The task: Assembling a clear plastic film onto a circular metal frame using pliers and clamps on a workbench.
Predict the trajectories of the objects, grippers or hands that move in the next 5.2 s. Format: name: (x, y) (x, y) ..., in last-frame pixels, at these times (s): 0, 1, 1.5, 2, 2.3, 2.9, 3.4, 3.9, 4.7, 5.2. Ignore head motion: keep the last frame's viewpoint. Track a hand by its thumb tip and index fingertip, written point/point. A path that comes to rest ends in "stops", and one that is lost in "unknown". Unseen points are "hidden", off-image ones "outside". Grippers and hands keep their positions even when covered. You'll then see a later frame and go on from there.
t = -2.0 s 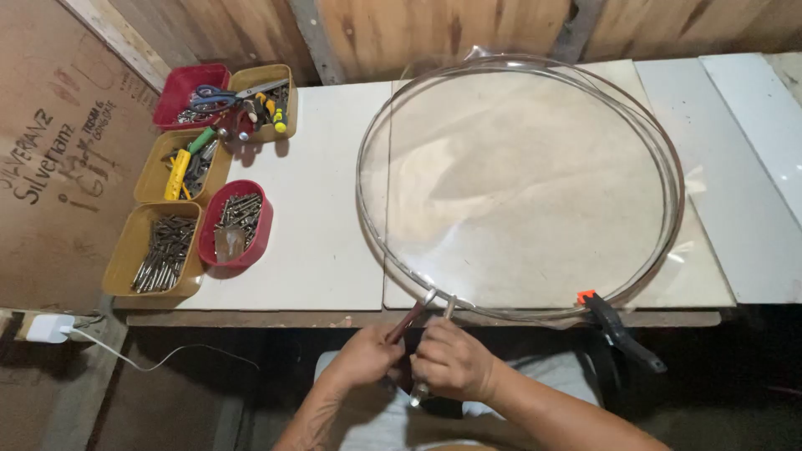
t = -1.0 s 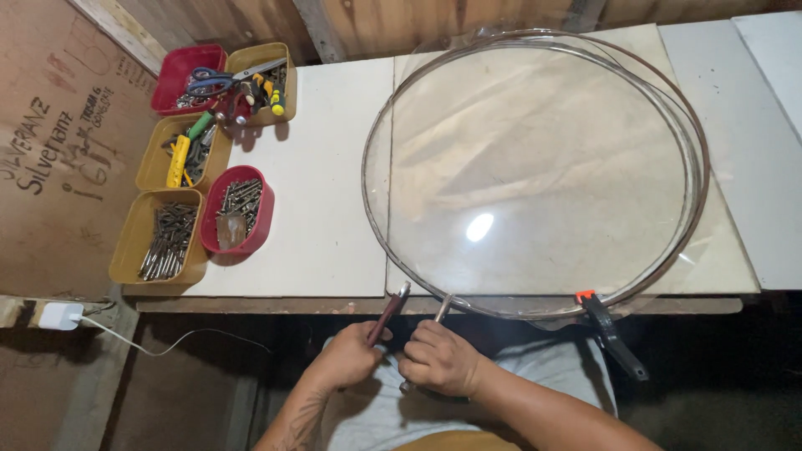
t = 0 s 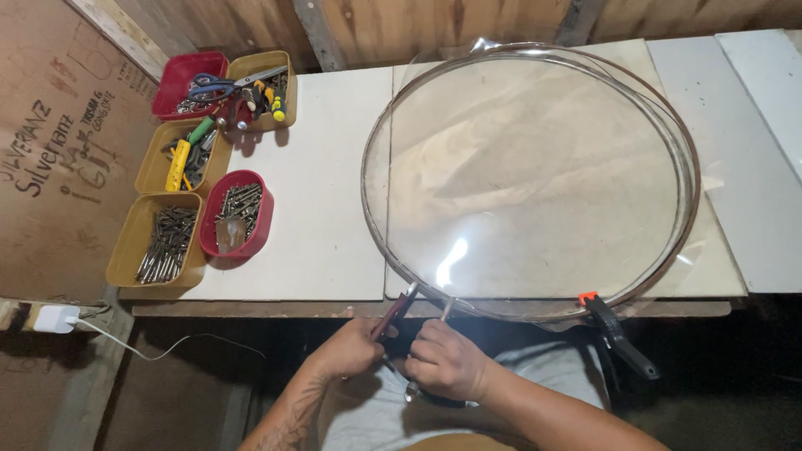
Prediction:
left hand: (377, 353)/(395, 339) (390, 337)/(386, 345) (381, 342)/(380, 342) (387, 349)/(392, 346) (393, 343)/(386, 343) (393, 354)/(401, 348) (398, 347)/(400, 347) (392, 357)/(396, 353) (386, 336)/(380, 337) (380, 327)/(370, 325)
right hand: (399, 360)/(414, 366) (404, 361)/(414, 365) (407, 360)/(415, 364) (405, 353)/(409, 362) (405, 353)/(408, 360) (406, 348)/(406, 356) (400, 352)/(401, 354) (406, 351)/(407, 357) (408, 359)/(410, 362) (406, 361)/(418, 367)

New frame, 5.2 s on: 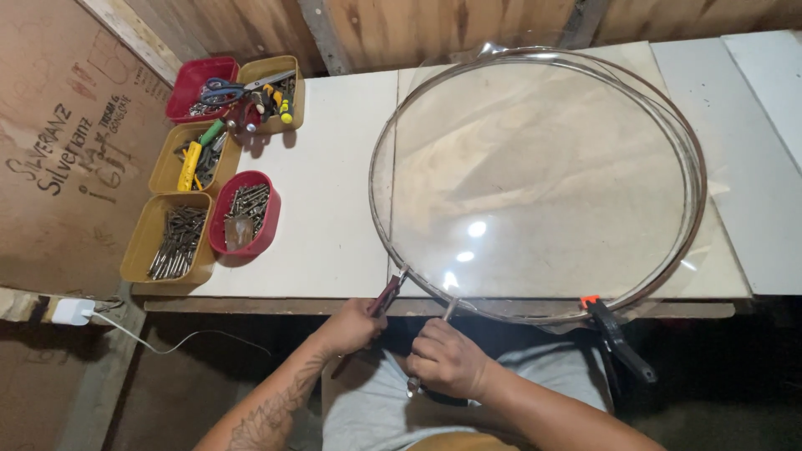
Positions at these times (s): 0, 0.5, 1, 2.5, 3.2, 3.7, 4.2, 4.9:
circular metal frame with clear plastic film: (538, 185) (540, 186) (542, 190) (547, 197) (543, 199) (538, 202) stops
red-handled pliers: (377, 309) (377, 309) (365, 304) (361, 304) (373, 317) (373, 315) (371, 312) (369, 310)
silver locking pliers: (436, 341) (438, 344) (441, 352) (459, 370) (456, 374) (471, 380) (468, 381) (456, 377)
left hand: (383, 324)/(373, 322) (373, 336)/(379, 332) (359, 326)/(375, 322) (354, 326)/(369, 325) (367, 345)/(388, 331) (377, 331)/(380, 340) (367, 335)/(380, 318) (367, 331)/(384, 323)
right hand: (406, 355)/(418, 362) (410, 360)/(417, 366) (419, 368)/(421, 374) (437, 391)/(443, 398) (427, 390)/(442, 402) (438, 406)/(464, 423) (434, 403)/(463, 421) (425, 392)/(444, 406)

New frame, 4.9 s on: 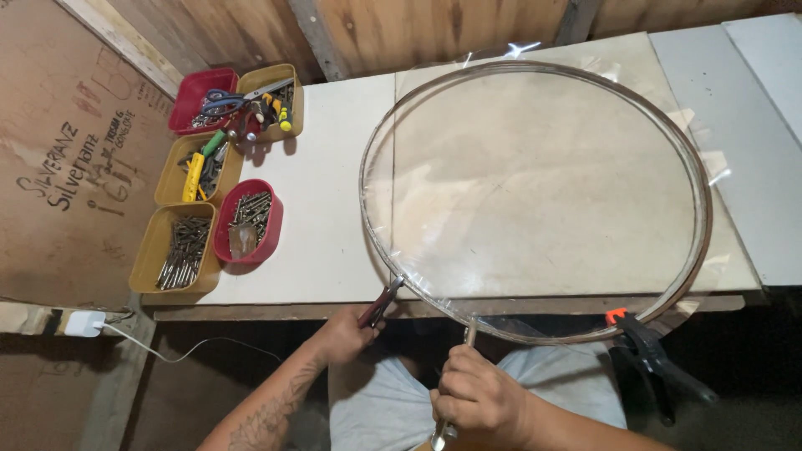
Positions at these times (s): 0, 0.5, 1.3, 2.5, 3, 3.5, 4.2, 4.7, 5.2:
circular metal frame with clear plastic film: (535, 202) (534, 192) (532, 193) (542, 190) (523, 180) (497, 179) (496, 182) stops
red-handled pliers: (373, 312) (390, 326) (398, 322) (397, 327) (384, 315) (327, 283) (328, 259) stops
silver locking pliers: (459, 376) (447, 359) (450, 361) (441, 349) (424, 330) (408, 330) (413, 326) (405, 335) (420, 338)
left hand: (372, 333)/(388, 324) (393, 344)/(402, 337) (403, 335)/(402, 338) (397, 349)/(389, 343) (381, 343)/(377, 338) (331, 304)/(331, 288) (390, 328)/(404, 333) (399, 340)/(413, 330) (420, 356)/(425, 332)
right hand: (428, 392)/(447, 405) (418, 379)/(428, 384) (415, 379)/(430, 385) (420, 365)/(423, 370) (405, 351)/(401, 348) (381, 351)/(390, 349) (397, 354)/(372, 339) (408, 380)/(402, 359) (492, 343)/(495, 327)

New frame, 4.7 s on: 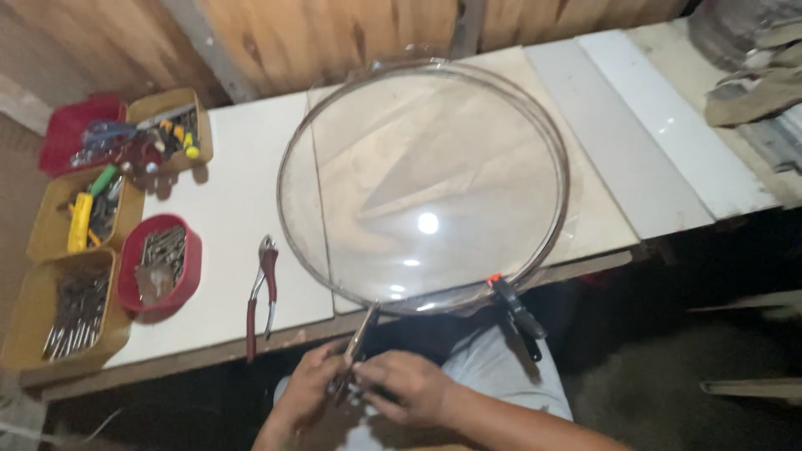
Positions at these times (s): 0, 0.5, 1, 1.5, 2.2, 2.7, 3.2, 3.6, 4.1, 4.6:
silver locking pliers: (355, 350) (370, 350) (305, 344) (312, 327) (281, 287) stops
black spring clamp with orange tips: (519, 312) (519, 312) (519, 312) (519, 312) (520, 313) (518, 318) (521, 316) (529, 316) (528, 318) (529, 324)
left hand: (349, 358)/(362, 345) (373, 368)/(374, 344) (281, 370)/(324, 328) (332, 352)/(299, 322) (338, 301)/(331, 330) (409, 310)/(421, 321) (415, 311)/(420, 322) (410, 309)/(422, 323) (454, 307)/(455, 323) (436, 322)/(446, 334)
right hand: (364, 395)/(355, 373) (440, 340)/(440, 325) (456, 323)/(463, 314) (446, 368)/(442, 345) (547, 318)/(534, 332) (535, 329)/(519, 348) (540, 331)/(526, 341) (553, 331)/(536, 346) (551, 335)/(531, 341) (553, 342)/(540, 356)

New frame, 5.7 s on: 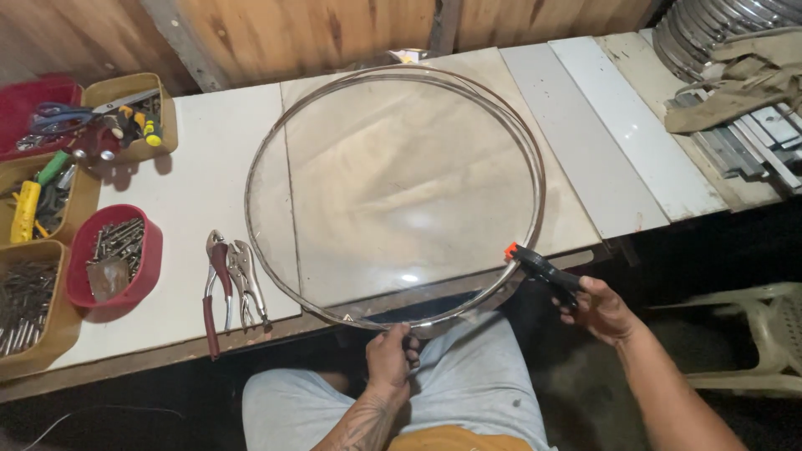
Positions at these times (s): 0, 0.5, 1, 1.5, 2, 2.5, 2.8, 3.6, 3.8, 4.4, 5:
circular metal frame with clear plastic film: (395, 197) (398, 183) (398, 182) (402, 183) (405, 184) (407, 184) (401, 171) (403, 171) (407, 170) (414, 171) (414, 168)
silver locking pliers: (247, 284) (247, 284) (247, 284) (247, 284) (247, 284) (243, 275) (244, 265) (245, 265) (247, 269) (248, 268) (211, 283)
black spring clamp with orange tips: (545, 272) (552, 248) (528, 239) stops
left hand: (405, 325)/(408, 334) (417, 304)/(425, 320) (430, 318)/(431, 330) (355, 337)/(358, 339) (275, 311)/(250, 295) (264, 299)/(234, 283) (266, 278)/(231, 269) (246, 282)/(231, 266) (224, 299)/(219, 285) (249, 295)/(236, 279) (244, 299)/(242, 304)
right hand: (583, 281)/(556, 286) (633, 248)/(592, 247) (544, 302)/(526, 312) (470, 297)/(466, 307) (432, 317)/(431, 316) (412, 311)/(415, 311) (406, 290)/(406, 287) (404, 290)/(407, 288) (405, 290)/(407, 291) (404, 280)/(416, 286) (404, 281)/(418, 286)

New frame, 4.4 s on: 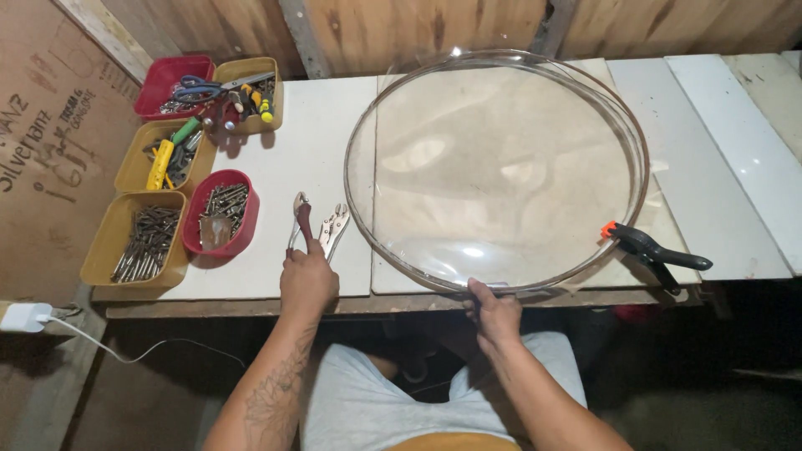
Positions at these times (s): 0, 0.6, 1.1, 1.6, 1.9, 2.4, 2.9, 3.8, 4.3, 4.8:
silver locking pliers: (326, 242) (297, 248) (249, 269) (281, 278) (345, 289) (445, 328) stops
left hand: (322, 267)/(312, 250) (321, 269)/(318, 273) (294, 283)/(308, 263) (297, 318)/(296, 269) (331, 335)/(350, 296) (440, 380)/(457, 312) (444, 376)/(448, 311) (443, 377)/(457, 312) (449, 379)/(454, 312) (453, 377)/(448, 314)
right hand: (468, 281)/(478, 288) (467, 282)/(480, 290) (467, 290)/(475, 292) (464, 277)/(472, 293) (466, 276)/(478, 290) (466, 273)/(479, 295) (467, 272)/(478, 299) (470, 278)/(471, 305) (469, 277)/(471, 304) (468, 278)/(463, 311)

